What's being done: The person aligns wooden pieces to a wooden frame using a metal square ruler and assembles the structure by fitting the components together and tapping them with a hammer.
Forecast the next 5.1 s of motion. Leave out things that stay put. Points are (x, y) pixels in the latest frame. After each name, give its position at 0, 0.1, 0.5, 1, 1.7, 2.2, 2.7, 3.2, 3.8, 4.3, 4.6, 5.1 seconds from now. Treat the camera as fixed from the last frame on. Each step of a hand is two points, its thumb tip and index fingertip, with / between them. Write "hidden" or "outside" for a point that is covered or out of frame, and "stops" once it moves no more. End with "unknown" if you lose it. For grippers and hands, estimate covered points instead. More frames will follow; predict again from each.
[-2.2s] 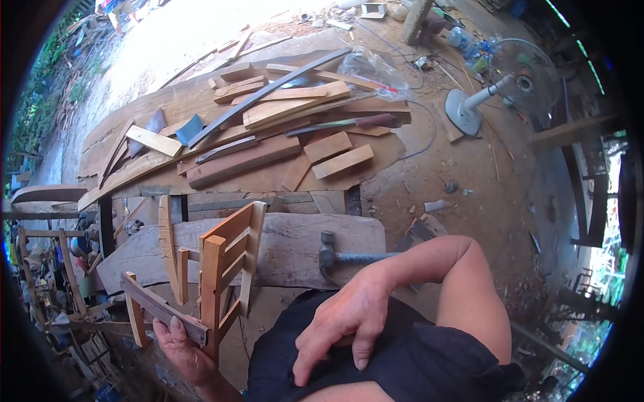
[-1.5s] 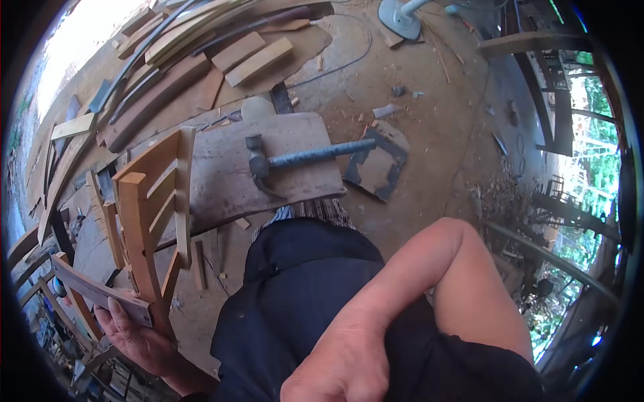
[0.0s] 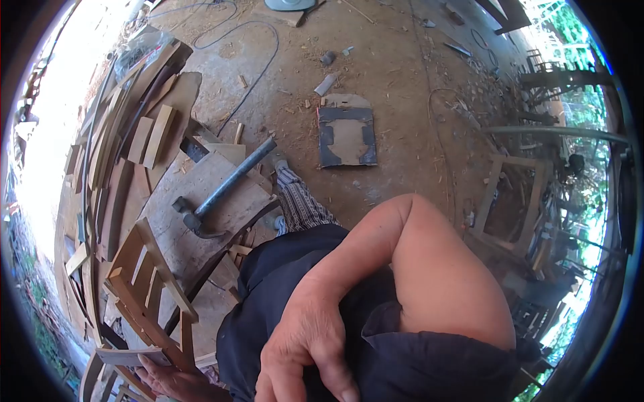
small wooden chair frame with dark slat: (146, 307) (145, 308) (145, 310) (138, 311) (142, 322) (140, 316) (141, 335) (143, 352) (138, 352) (137, 353) (136, 355) (136, 349)
short pale wooden block: (159, 136) (159, 136) (159, 136) (159, 136) (159, 136) (159, 136) (159, 136) (159, 136) (160, 138) (153, 151) (126, 243) (152, 317)
left hand: (158, 363)/(139, 351) (157, 364)/(139, 351) (152, 366)/(133, 354) (153, 355)/(134, 356) (135, 365)/(134, 357) (138, 365)/(138, 358) (137, 365)/(134, 359) (134, 367)/(131, 357) (129, 368)/(124, 355) (127, 365)/(124, 353) (116, 360)/(116, 349) (113, 350)/(114, 343)
right hand: outside (368, 397)/(341, 400) (350, 366)/(339, 371) outside outside/(217, 390) outside outside outside (172, 122)/(153, 118) (162, 142)/(151, 132) (121, 253)/(107, 235) (164, 340)/(143, 334)

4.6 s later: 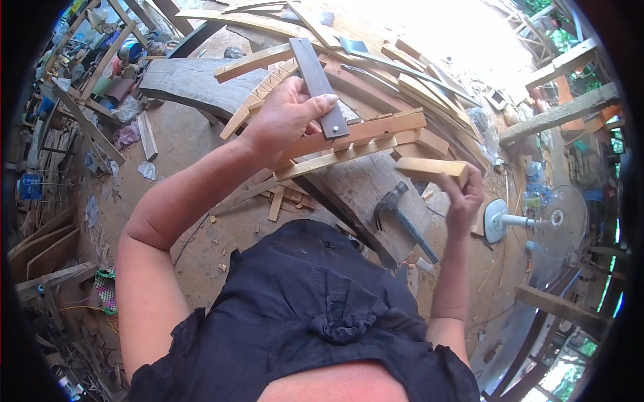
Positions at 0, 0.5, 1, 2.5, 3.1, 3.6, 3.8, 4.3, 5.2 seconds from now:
small wooden chair frame with dark slat: (327, 131) (318, 124) (318, 120) (338, 120) (331, 114) (343, 113) (343, 112) (340, 110) (348, 113)
short pale wooden block: (431, 169) (338, 154) (327, 148) hidden (447, 150) (458, 114) (454, 117) (461, 130) (447, 139)
left hand: (332, 96)/(328, 93) (329, 89)/(328, 90) (325, 88)/(324, 90) (323, 88)/(322, 93) (305, 90)/(306, 96) (310, 93)/(309, 101) (309, 91)/(308, 100) (307, 89)/(305, 97) (318, 94)/(315, 102)
right hand: (441, 175)/(454, 165) (322, 169)/(337, 145) (310, 155)/(322, 126) (326, 151)/(346, 126) (463, 132)/(459, 131) (457, 123)/(459, 113) (455, 127)/(456, 116) (456, 128)/(456, 120) (445, 153)/(451, 143)

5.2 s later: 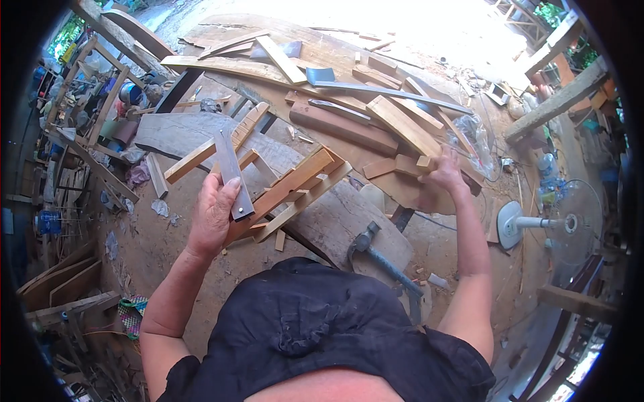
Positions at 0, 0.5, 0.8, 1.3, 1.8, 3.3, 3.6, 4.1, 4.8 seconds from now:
small wooden chair frame with dark slat: (270, 186) (275, 188) (282, 189) (285, 186) (277, 186) (246, 209) (245, 211) (243, 211) (240, 211)
short pale wooden block: (428, 164) (464, 172) (483, 178) (452, 181) (468, 213) (331, 245) (322, 241) (314, 252) (308, 248)
thin brown wooden slat: hidden hidden hidden hidden (443, 181) (296, 216) (291, 232) stops
long pale wooden plank: (404, 128) (416, 122) (420, 127) stops
left hand: (234, 178)/(238, 182) (234, 178)/(240, 178) (238, 179)/(242, 182) (241, 175)/(245, 179) (239, 172)/(245, 174) (247, 182)/(248, 163) (245, 184)/(246, 165) (241, 185)/(243, 167) (237, 182)/(240, 166)
right hand: (423, 182)/(430, 168) (436, 159)/(444, 144) (470, 171)/(474, 162) (446, 185)/(455, 176) (458, 208)/(460, 199) (317, 245)/(312, 232) (306, 240)/(304, 227) (297, 251)/(298, 238) (290, 244)/(293, 228)

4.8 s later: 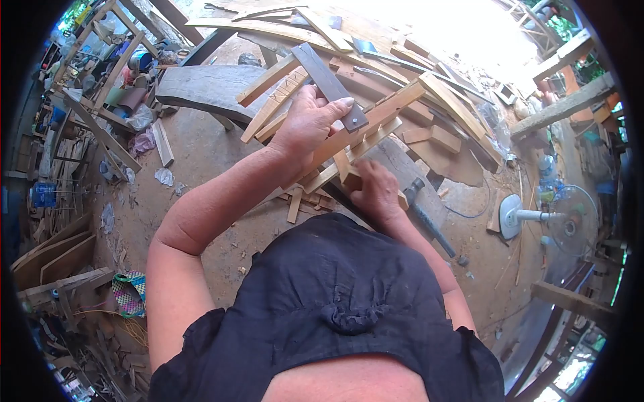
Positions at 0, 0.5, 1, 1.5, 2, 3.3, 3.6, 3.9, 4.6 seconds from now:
small wooden chair frame with dark slat: (337, 131) (336, 127) (331, 123) (325, 111) (326, 106) (334, 126) (337, 125) (330, 130) (327, 126)
short pale wooden block: (374, 189) (369, 152) (352, 145) (343, 130) (342, 124) (349, 152) (350, 158) (343, 160) (344, 152)
left hand: (348, 97)/(341, 89) (346, 93)/(341, 89) (338, 89)/(336, 87) (331, 76)/(330, 78) (332, 70)/(331, 73) (343, 94)/(334, 85) (349, 101)/(342, 94) (345, 100)/(341, 97) (349, 86)/(348, 89)
right hand: (356, 185)/(361, 169) (342, 165)/(357, 147) (327, 156)/(351, 135) (324, 143)/(347, 130) (327, 137)/(345, 128) (368, 150)/(384, 130) (361, 135)/(358, 110) (357, 133)/(351, 117) (359, 115)/(354, 109)

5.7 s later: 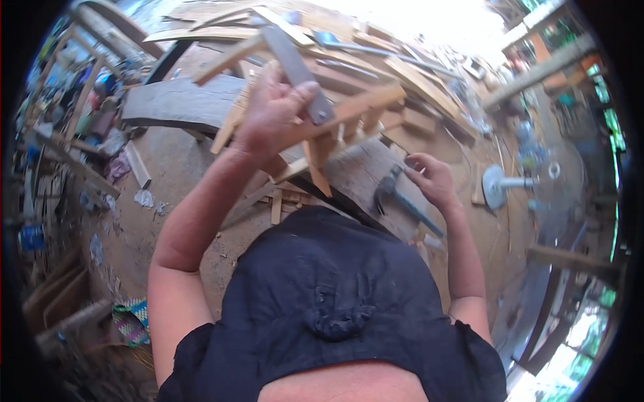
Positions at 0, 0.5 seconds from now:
right hand: (407, 173)/(410, 161) (399, 205)/(406, 199)

